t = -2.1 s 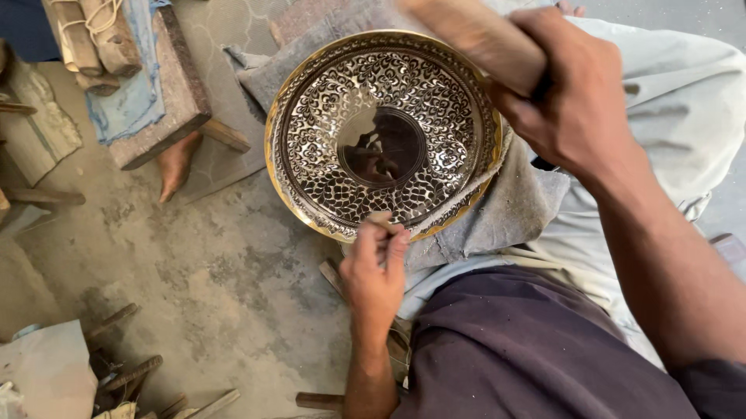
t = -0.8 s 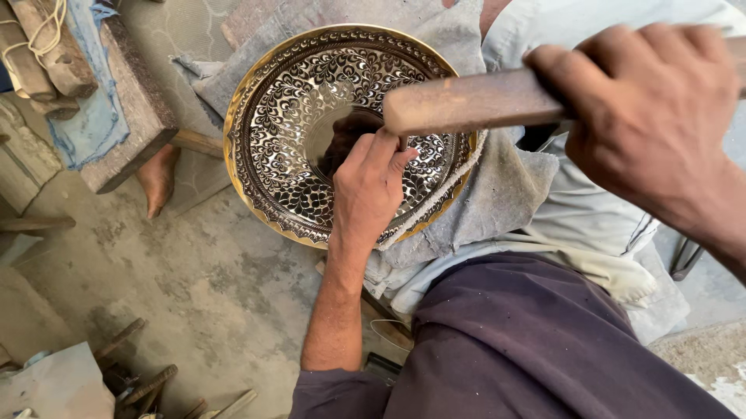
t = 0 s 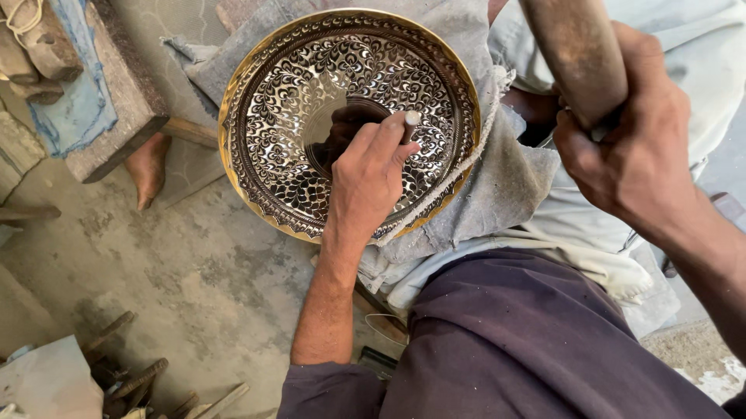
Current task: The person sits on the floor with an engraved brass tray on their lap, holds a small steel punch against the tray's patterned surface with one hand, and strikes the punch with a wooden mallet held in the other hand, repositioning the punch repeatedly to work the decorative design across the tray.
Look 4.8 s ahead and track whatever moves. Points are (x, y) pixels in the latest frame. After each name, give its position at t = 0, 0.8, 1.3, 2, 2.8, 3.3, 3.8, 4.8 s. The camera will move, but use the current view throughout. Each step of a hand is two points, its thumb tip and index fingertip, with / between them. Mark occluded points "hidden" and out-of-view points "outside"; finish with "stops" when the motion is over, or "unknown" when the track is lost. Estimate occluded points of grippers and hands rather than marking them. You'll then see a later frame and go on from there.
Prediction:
wooden mallet stick: (583, 58) (541, 111) (571, 90) (520, 80) (504, 106) (584, 74) (504, 74) (536, 62)
small steel punch: (409, 128) (406, 134) (412, 123) (392, 119) (379, 146) (381, 148) (383, 144) (389, 137)
left hand: (410, 143)/(407, 114) (406, 145)/(408, 112) (405, 141)/(408, 112) (407, 127)/(388, 102) (395, 142)/(378, 133) (397, 153)/(379, 134) (397, 152)/(380, 136) (399, 149)/(387, 125)
right hand: (572, 125)/(565, 55) (584, 141)/(572, 81) (593, 142)/(579, 78) (598, 92)/(571, 41) (564, 108)/(531, 71) (554, 91)/(525, 61) (552, 87)/(524, 61) (545, 100)/(512, 41)

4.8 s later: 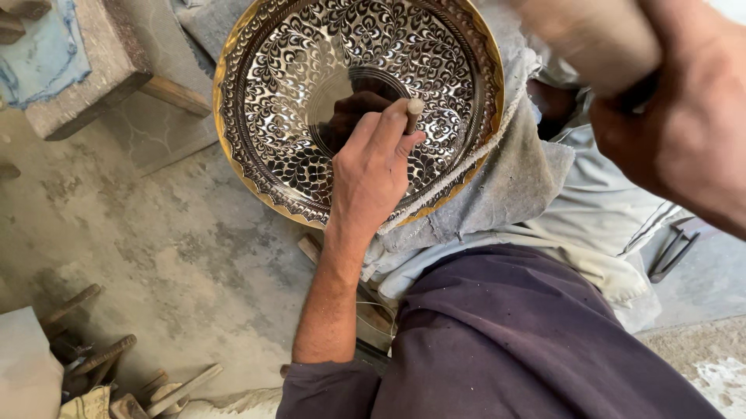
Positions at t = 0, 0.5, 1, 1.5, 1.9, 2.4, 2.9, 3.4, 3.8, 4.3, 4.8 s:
wooden mallet stick: (606, 41) (567, 84) (655, 50) (663, 325) (721, 352) (669, 251) (671, 209) (648, 8) outside outside outside
small steel punch: (413, 116) (418, 115) (433, 117) (472, 264) (503, 339) (346, 306) (303, 116) outside (334, 1) outside outside
left hand: (421, 131)/(413, 103) (420, 132)/(417, 101) (433, 138)/(429, 104) (499, 291)/(487, 265) (526, 366)/(518, 343) (377, 310)/(354, 289) (338, 128)/(305, 98) (351, 35)/outside (345, 33)/outside (345, 30)/outside (343, 27)/outside
right hand: (605, 87)/(584, 13) (622, 113)/(608, 55) (643, 123)/(648, 55) (628, 383)/(605, 335) (649, 399)/(641, 353) (629, 260)/(636, 244) (624, 220)/(642, 211) (601, 118)/outside (566, 27)/outside (575, 17)/outside (586, 29)/outside

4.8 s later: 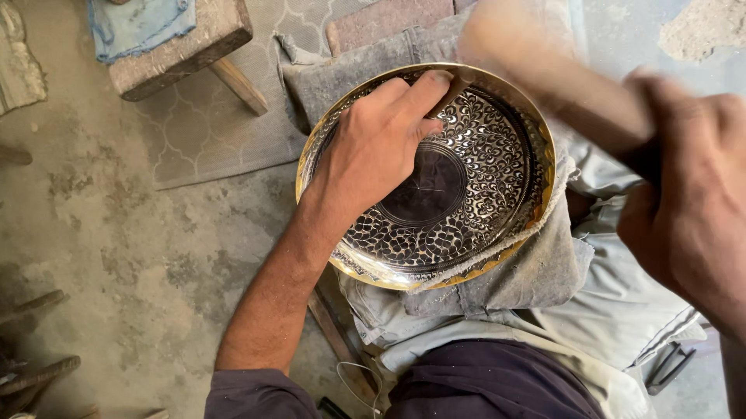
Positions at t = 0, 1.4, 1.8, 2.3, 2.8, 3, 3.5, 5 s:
wooden mallet stick: (594, 107) (697, 239) (683, 266) (590, 125) (613, 177) (612, 207) (577, 240) (511, 202)
small steel punch: (449, 94) (366, 178) (355, 193) (389, 147) (379, 224) (399, 253) (422, 255) (417, 246)
left hand: (438, 121)/(447, 75) (392, 194)/(382, 172) (391, 199)/(370, 182) (422, 157)/(398, 156) (410, 232)/(390, 220) (424, 265)/(410, 249) (438, 269)/(422, 247) (432, 261)/(418, 242)
right hand: (662, 172)/(662, 76) (663, 296)/(706, 256) (656, 310)/(699, 274) (680, 166)/(669, 126) (689, 207)/(678, 168) (676, 238)/(640, 177) (590, 249)/(543, 201) (573, 231)/(529, 177)

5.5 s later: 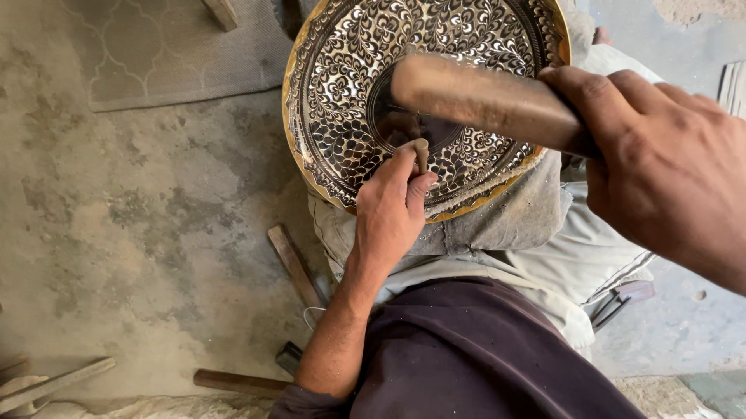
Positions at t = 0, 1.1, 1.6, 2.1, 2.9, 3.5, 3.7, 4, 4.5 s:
wooden mallet stick: (530, 111) (518, 117) (513, 116) (515, 122) (564, 85) (509, 133) (569, 91) (530, 105) (488, 109)
small steel punch: (422, 157) (395, 157) (413, 156) (412, 157) (411, 154) (411, 160) (407, 156) (385, 166) (392, 166)
left hand: (433, 171)/(423, 149) (421, 168)/(405, 158) (427, 168)/(414, 151) (425, 167)/(414, 145) (423, 165)/(411, 146) (422, 165)/(411, 149) (419, 163)/(408, 149) (410, 168)/(394, 160) (416, 168)/(401, 169)
right hand: (598, 143)/(552, 80) (597, 120)/(525, 84) (587, 134)/(540, 66) (582, 140)/(530, 79) (577, 137)/(560, 66) (582, 133)/(519, 84) (552, 137)/(537, 61) (584, 115)/(543, 65) (539, 117)/(498, 61)

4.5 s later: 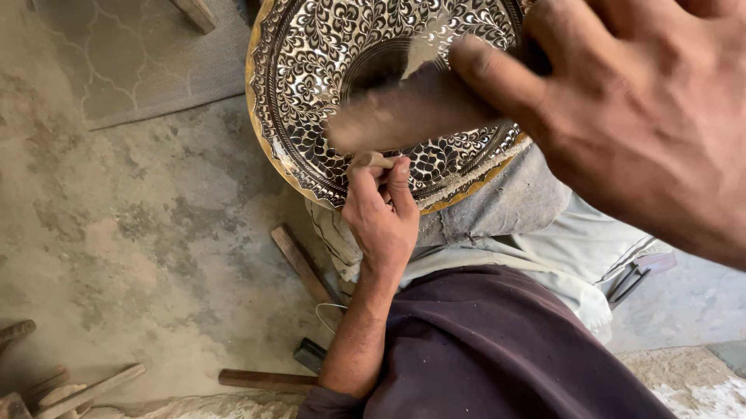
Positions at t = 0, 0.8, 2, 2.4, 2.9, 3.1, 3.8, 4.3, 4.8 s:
wooden mallet stick: (466, 93) (467, 117) (460, 115) (463, 115) (487, 121) (485, 92) (510, 59) (471, 78) (493, 47)
left hand: (404, 160)/(388, 162) (403, 161)/(392, 162) (403, 161)/(388, 160) (400, 163)/(384, 152) (399, 162)/(384, 161) (393, 158)/(379, 159) (404, 156)/(384, 145) stops
right hand: (526, 95)/(471, 37) (535, 104)/(475, 50) (521, 105)/(477, 58) (543, 112)/(490, 63) (573, 117)/(521, 69) (550, 85)/(514, 39) (563, 63)/(541, 26) (535, 86)/(487, 28) (552, 89)/(518, 22)

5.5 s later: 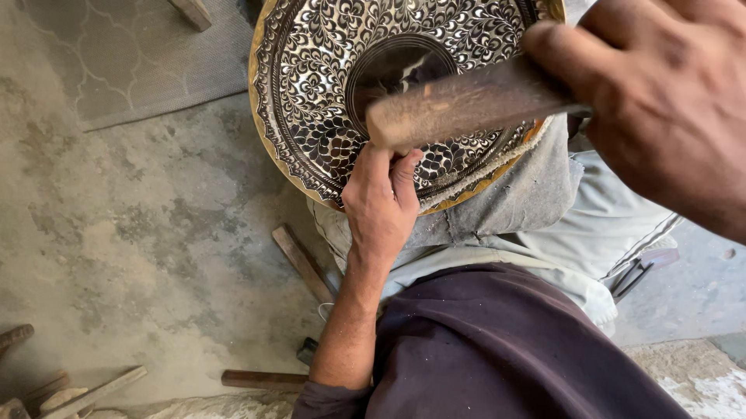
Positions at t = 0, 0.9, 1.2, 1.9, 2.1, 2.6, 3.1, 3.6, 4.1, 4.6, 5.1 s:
wooden mallet stick: (513, 91) (524, 94) (537, 77) (621, 38) (571, 59) (599, 50) (544, 102) (612, 77) (558, 108) (555, 125) (577, 111)
small steel punch: (400, 151) (404, 146) (406, 135) (422, 132) (424, 129) (423, 132) (420, 138) (422, 131) (421, 133) (424, 130) (435, 120)
left hand: (416, 149)/(399, 148) (417, 146)/(401, 131) (421, 142)/(405, 117) (440, 138)/(424, 116) (440, 141)/(425, 120) (439, 141)/(424, 122) (435, 140)/(423, 119) (433, 141)/(426, 115) (430, 139)/(426, 114) (431, 138)/(433, 108) (441, 130)/(437, 102)
right hand: (554, 87)/(528, 27) (614, 100)/(562, 46) (620, 82)/(573, 44) (648, 95)/(653, 8) (608, 104)/(616, 25) (612, 107)/(603, 41) (604, 112)/(587, 58) (601, 118)/(594, 53) (632, 148)/(601, 86) (622, 159)/(608, 104) (639, 138)/(633, 87)

